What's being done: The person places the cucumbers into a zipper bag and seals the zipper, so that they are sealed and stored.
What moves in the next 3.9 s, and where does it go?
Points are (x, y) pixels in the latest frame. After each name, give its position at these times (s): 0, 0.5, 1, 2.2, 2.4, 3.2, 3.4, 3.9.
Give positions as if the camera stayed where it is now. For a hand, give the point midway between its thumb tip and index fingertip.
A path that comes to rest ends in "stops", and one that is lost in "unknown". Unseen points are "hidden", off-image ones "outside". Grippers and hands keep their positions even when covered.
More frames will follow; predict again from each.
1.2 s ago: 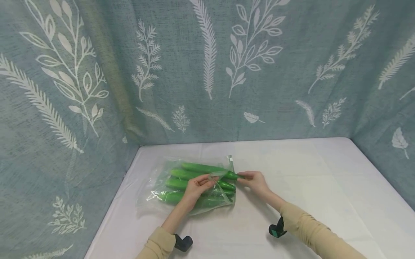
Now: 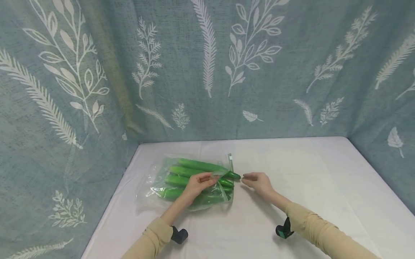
clear zipper bag: (187, 183) (187, 185) (187, 185) (211, 180) (222, 171) (228, 164) (230, 167) (228, 168)
green cucumber: (207, 168) (207, 168) (207, 168) (206, 161) (210, 162) (219, 167) (221, 171) (219, 174)
green cucumber: (196, 175) (196, 175) (196, 175) (210, 172) (215, 170) (220, 176) (221, 178) (216, 178)
green cucumber: (198, 185) (198, 185) (198, 185) (214, 182) (226, 177) (230, 180) (229, 183) (224, 183)
green cucumber: (195, 197) (195, 197) (195, 197) (224, 192) (241, 183) (246, 182) (243, 185) (240, 187)
left hand: (208, 177) (214, 165) (221, 155) (197, 129) (187, 119) (198, 115) (207, 117) (210, 121)
right hand: (234, 176) (229, 200) (221, 214) (252, 170) (263, 145) (258, 120) (221, 119) (211, 125)

